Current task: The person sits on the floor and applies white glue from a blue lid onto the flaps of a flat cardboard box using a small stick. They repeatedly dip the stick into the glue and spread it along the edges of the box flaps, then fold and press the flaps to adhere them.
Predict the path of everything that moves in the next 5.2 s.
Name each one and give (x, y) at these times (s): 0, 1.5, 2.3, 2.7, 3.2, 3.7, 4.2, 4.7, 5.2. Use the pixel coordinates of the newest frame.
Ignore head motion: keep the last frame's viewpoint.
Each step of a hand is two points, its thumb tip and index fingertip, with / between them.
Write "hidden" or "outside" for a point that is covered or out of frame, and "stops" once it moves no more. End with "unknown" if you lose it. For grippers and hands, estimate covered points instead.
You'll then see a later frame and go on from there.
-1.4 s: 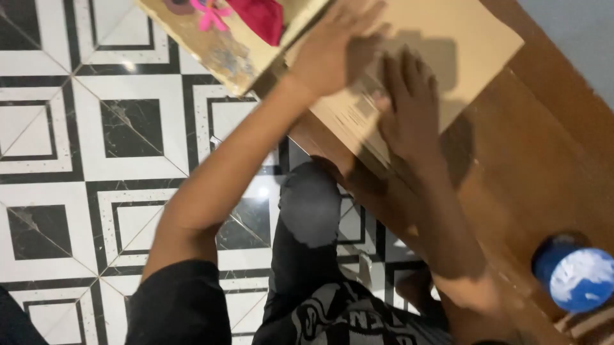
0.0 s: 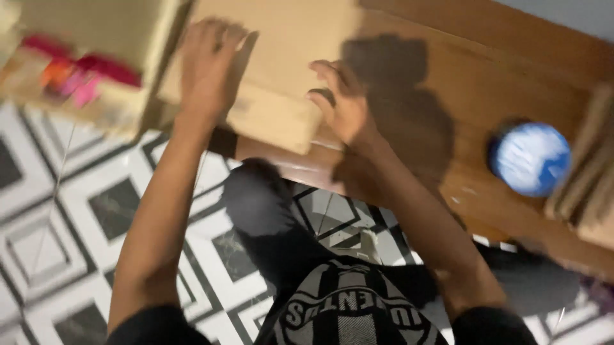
flat brown paper bag: hidden (600, 164) (455, 141) (375, 121) (392, 132) (389, 52) (389, 69) (388, 75) (378, 83)
left hand: (238, 50)/(244, 31) (518, 165)/(522, 137) (396, 92)/(398, 88) (320, 75)/(343, 82) (349, 63)/(348, 29) (392, 143)/(381, 99) (340, 87)/(335, 69) (338, 83)/(343, 36) (318, 103)/(323, 95)
right hand: (310, 97)/(312, 66) outside (542, 134)/(528, 125) (455, 110)/(455, 102) (489, 109)/(493, 120) (388, 136)/(401, 125) (471, 108)/(503, 78) (438, 115)/(450, 96) (416, 155)/(415, 128)

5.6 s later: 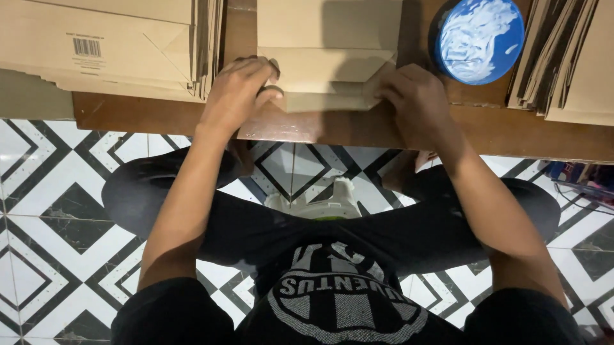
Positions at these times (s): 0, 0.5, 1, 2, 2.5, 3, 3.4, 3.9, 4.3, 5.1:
flat brown paper bag: (328, 48) (329, 53) (328, 30) stops
small thin glue applicator stick: hidden hidden hidden (508, 28) (479, 35) hidden hidden hidden hidden hidden
left hand: (277, 95)/(269, 81) (280, 126)/(291, 63) (277, 127)/(289, 65) (382, 114)/(409, 18) (413, 106)/(437, 1) (409, 107)/(433, 5) (407, 109)/(429, 9) (410, 110)/(435, 7) (413, 110)/(437, 5) (412, 110)/(443, 8)
right hand: (385, 92)/(382, 91) (376, 112)/(371, 56) (460, 71)/(459, 50) (514, 36)/(518, 22) (489, 45)/(488, 31) (459, 52)/(459, 40) (471, 44)/(473, 31) (474, 45)/(481, 33) (480, 48)/(478, 54) (462, 46)/(460, 44)

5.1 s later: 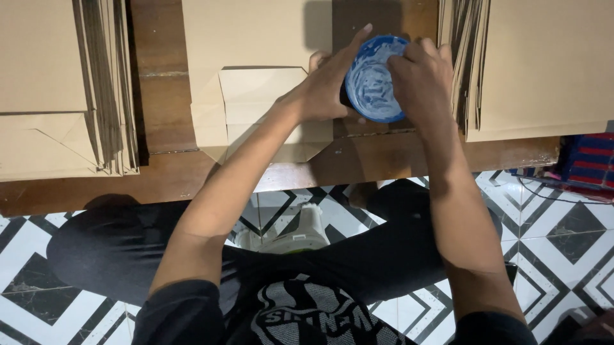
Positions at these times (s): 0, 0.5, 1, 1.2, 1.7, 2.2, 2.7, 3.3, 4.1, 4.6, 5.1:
small thin glue applicator stick: hidden hidden (401, 73) (401, 68) (368, 83) (318, 87) (319, 91) (319, 82) (318, 86) (318, 81) (318, 81)
left hand: (361, 126)/(364, 30) (364, 124)/(365, 29) (365, 131)/(366, 33) (338, 111)/(348, 44) (285, 160)/(292, 116) (300, 158)/(301, 121) (300, 157)/(303, 121) stops
right hand: (392, 61)/(390, 59) (389, 70)/(382, 65) (416, 62)/(407, 68) (417, 68)/(413, 65) (376, 86)/(377, 82) (329, 91)/(331, 93) (330, 86)/(341, 97) (323, 90)/(338, 94) (333, 87)/(336, 91) (331, 84)/(335, 87) (329, 84)/(337, 85)

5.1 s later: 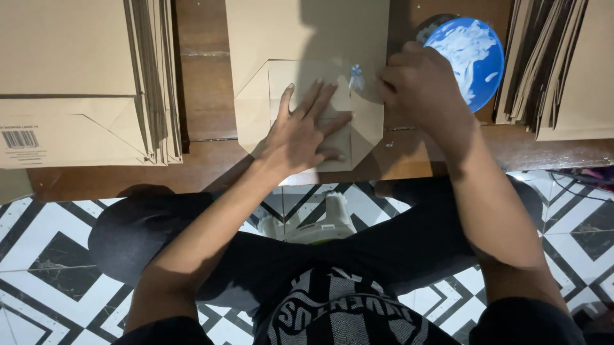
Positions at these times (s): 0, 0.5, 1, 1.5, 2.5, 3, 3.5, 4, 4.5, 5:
small thin glue applicator stick: (370, 76) (371, 74) (377, 90) (379, 94) (381, 92) (367, 93) (364, 90) (381, 95) (384, 99) (359, 95)
right hand: (382, 80)/(389, 82) (385, 76)/(392, 80) (393, 93)/(393, 92) (399, 95)/(402, 104) (397, 96)/(404, 99) (381, 97)/(389, 99) (377, 95)/(384, 95) (400, 96)/(407, 103) (400, 95)/(407, 103) (373, 95)/(379, 100)

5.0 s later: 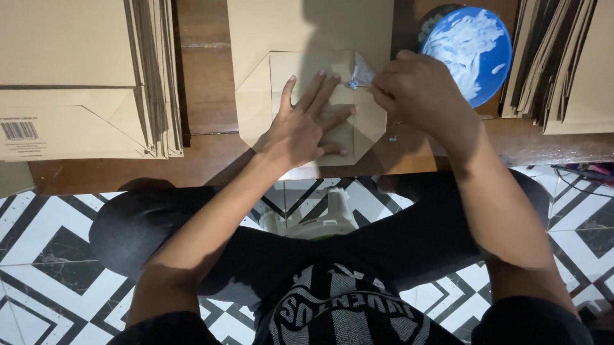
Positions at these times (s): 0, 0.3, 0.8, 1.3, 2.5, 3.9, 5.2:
small thin glue applicator stick: (365, 86) (382, 87) hidden hidden hidden (475, 14) (277, 84)
left hand: (346, 152)/(352, 107) (345, 151)/(352, 105) (334, 150)/(353, 110) (389, 110)/(429, 10) (404, 108)/(428, 16) (241, 101)/(247, 78) (253, 105)/(252, 76)
right hand: (380, 86)/(385, 91) (394, 87)/(398, 87) (468, 57)/(468, 52) (487, 62)/(487, 54) (441, 58)/(437, 58) (501, 17)/(499, 12) (292, 82)/(299, 81)

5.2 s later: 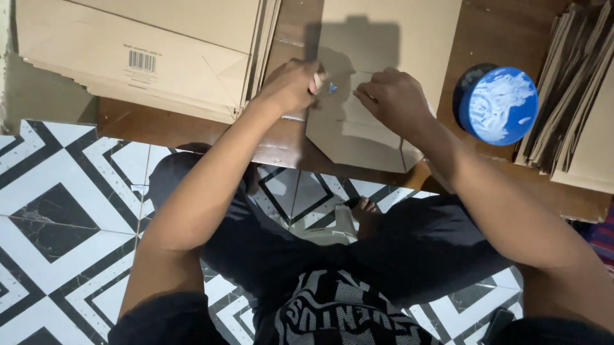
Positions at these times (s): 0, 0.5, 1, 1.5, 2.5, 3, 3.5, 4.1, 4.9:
small thin glue applicator stick: (345, 91) (340, 93) (338, 92) (340, 91) (338, 92) (332, 94) (330, 94) (331, 94) (350, 98)
left hand: (314, 105)/(321, 79) (312, 117)/(320, 73) (312, 118)/(319, 77) (308, 116)/(318, 76) (312, 115)/(319, 75) (312, 113)/(320, 74) (316, 116)/(319, 75) stops
right hand: (361, 92)/(366, 93) (356, 101)/(353, 98) (352, 101)/(353, 100) (355, 96)/(361, 103) (352, 98)/(358, 106) (350, 97)/(347, 96) (346, 98)/(344, 96) (348, 99)/(349, 99) (367, 96)/(374, 103)

